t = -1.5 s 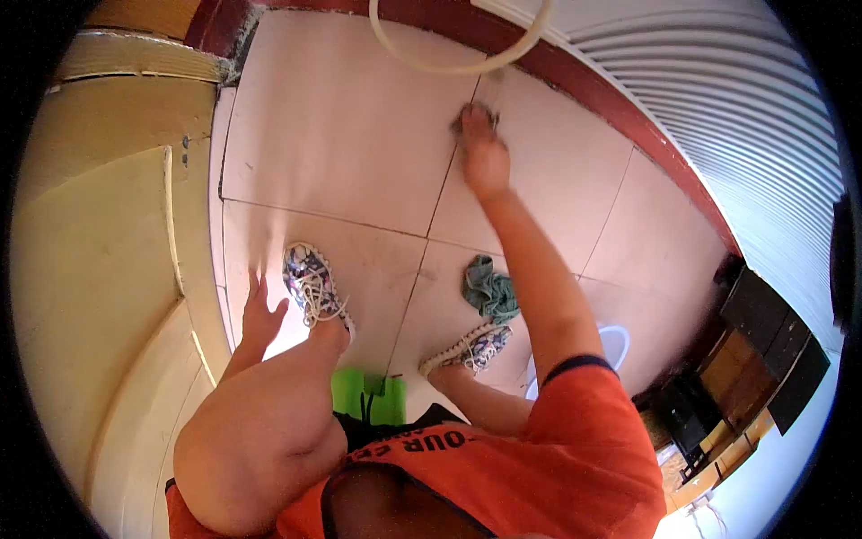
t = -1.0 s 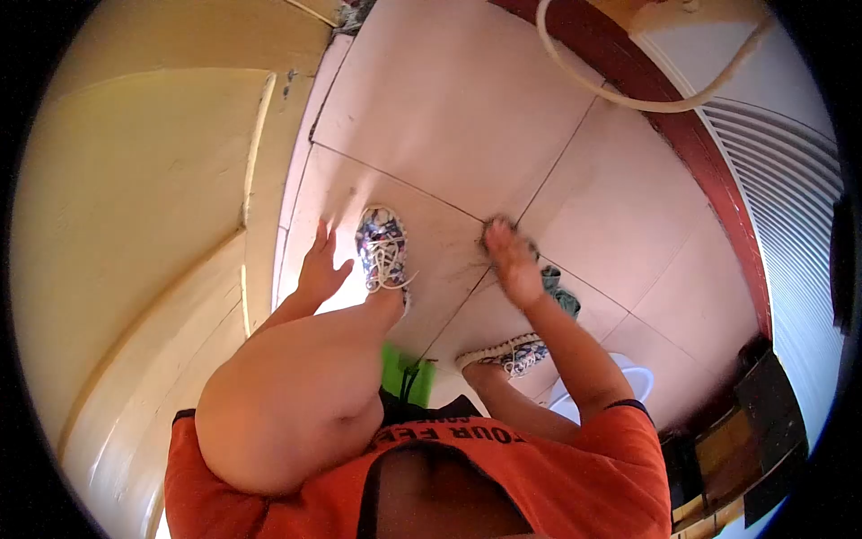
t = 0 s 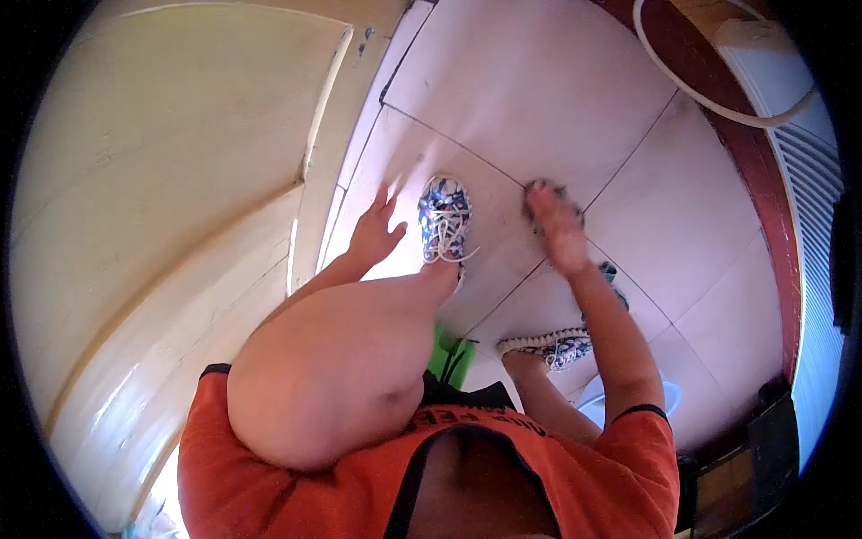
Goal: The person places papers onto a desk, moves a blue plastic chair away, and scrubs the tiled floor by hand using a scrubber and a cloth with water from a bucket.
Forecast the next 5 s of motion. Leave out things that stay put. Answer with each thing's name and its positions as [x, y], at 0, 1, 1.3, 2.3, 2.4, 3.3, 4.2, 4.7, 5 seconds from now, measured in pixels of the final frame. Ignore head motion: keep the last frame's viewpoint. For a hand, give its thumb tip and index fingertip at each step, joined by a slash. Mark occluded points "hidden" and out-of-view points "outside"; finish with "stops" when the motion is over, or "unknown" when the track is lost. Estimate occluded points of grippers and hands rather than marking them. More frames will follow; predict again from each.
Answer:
gray scrubbing rag: [550, 206] [457, 114] [456, 128] [434, 111] [441, 123] [437, 97] [445, 48] [467, 32] [444, 70]
left hand: [404, 228]/[391, 199] [409, 225]/[393, 198] [407, 224]/[391, 194] [406, 227]/[391, 198] [407, 226]/[391, 196] [405, 238]/[391, 196] stops
right hand: [544, 224]/[531, 197] [433, 127]/[429, 99] [436, 146]/[433, 116] [417, 127]/[406, 100] [422, 138]/[410, 111] [423, 117]/[410, 90] [428, 51]/[426, 30] [446, 39]/[441, 15] [422, 84]/[414, 64]

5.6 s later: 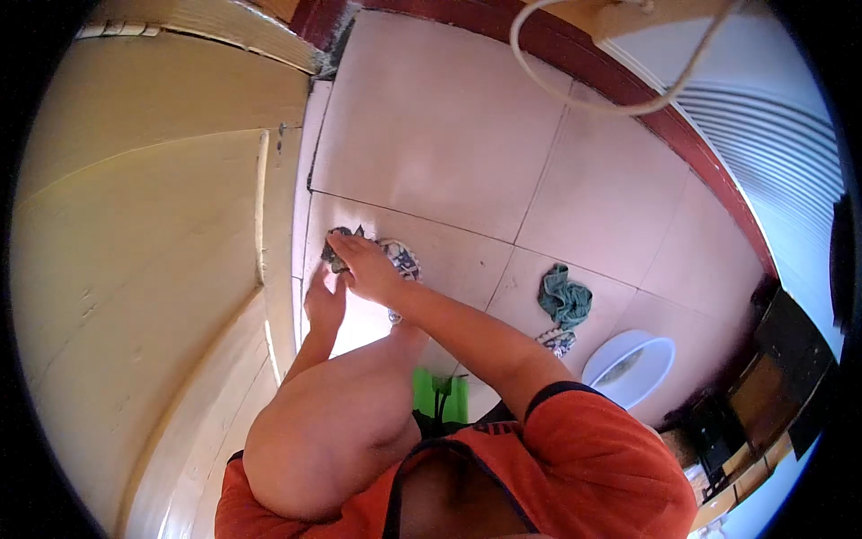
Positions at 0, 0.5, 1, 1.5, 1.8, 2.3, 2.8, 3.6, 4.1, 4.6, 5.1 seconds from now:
gray scrubbing rag: [341, 248] [381, 222] [350, 240] [353, 241] [363, 231] [349, 234] [330, 234] [355, 85] [368, 60] [361, 34] [423, 44]
green cloth: [564, 298] [568, 295] [592, 151] [495, 266] [542, 225] [433, 230] [404, 96] [477, 218] stops
left hand: [345, 279]/[325, 259] [386, 252]/[367, 228] [347, 265]/[332, 253] [357, 250]/[328, 230] [375, 246]/[363, 217] [356, 249]/[356, 220] [338, 256]/[328, 224] [376, 90]/[357, 62] [385, 66]/[372, 43] [374, 35]/[369, 15] [438, 48]/[429, 28]
right hand: [347, 277]/[335, 243] [560, 289]/[564, 269] [582, 123]/[605, 107] [457, 287]/[446, 275] [554, 203]/[563, 186] [423, 251]/[400, 236] [361, 104]/[354, 73] [624, 330]/[629, 301] [601, 330]/[606, 294] [620, 320]/[628, 287] [615, 332]/[626, 293]

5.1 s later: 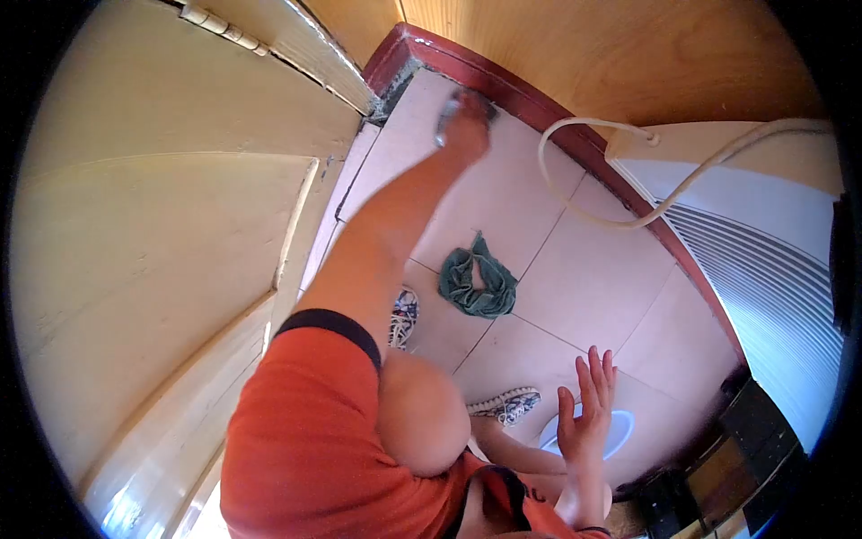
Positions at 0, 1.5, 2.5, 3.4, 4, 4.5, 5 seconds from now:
gray scrubbing rag: [465, 115] [409, 104] [418, 108] [415, 121] [422, 103] [367, 278] [367, 278]
green cloth: [477, 280] [477, 280] [477, 280] [477, 280] [477, 280] [477, 280] [522, 248]
left hand: [477, 121]/[474, 101] [413, 118]/[419, 92] [411, 125]/[420, 98] [416, 130]/[426, 106] [423, 119]/[426, 93] [417, 313]/[428, 295] [507, 266]/[531, 263]
right hand: [570, 389]/[583, 360] [563, 398]/[580, 366] [557, 401]/[575, 366] [560, 401]/[580, 368] [550, 407]/[567, 376] unknown

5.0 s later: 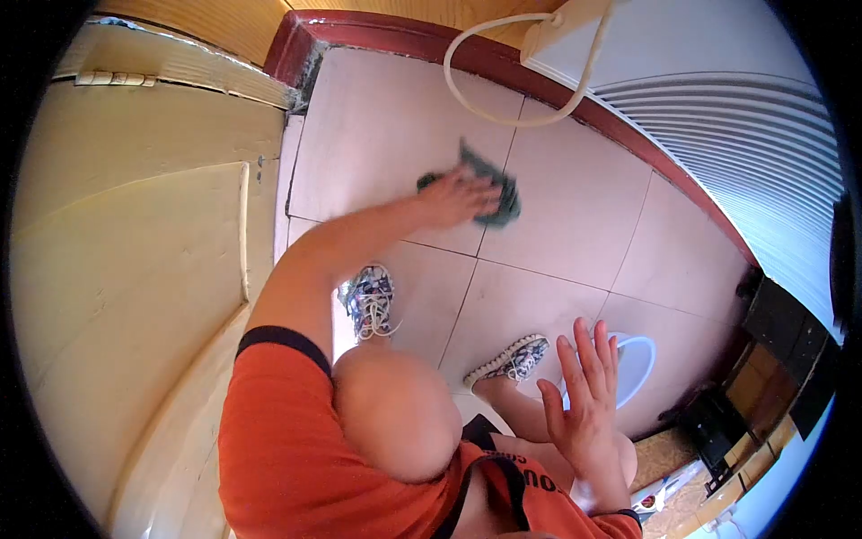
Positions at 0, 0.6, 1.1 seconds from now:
green cloth: [478, 190] [467, 102] [315, 94]
left hand: [468, 213]/[493, 204] [487, 121]/[505, 110] [334, 120]/[327, 99]
right hand: [554, 386]/[565, 342] [521, 358]/[529, 311] [530, 368]/[539, 322]

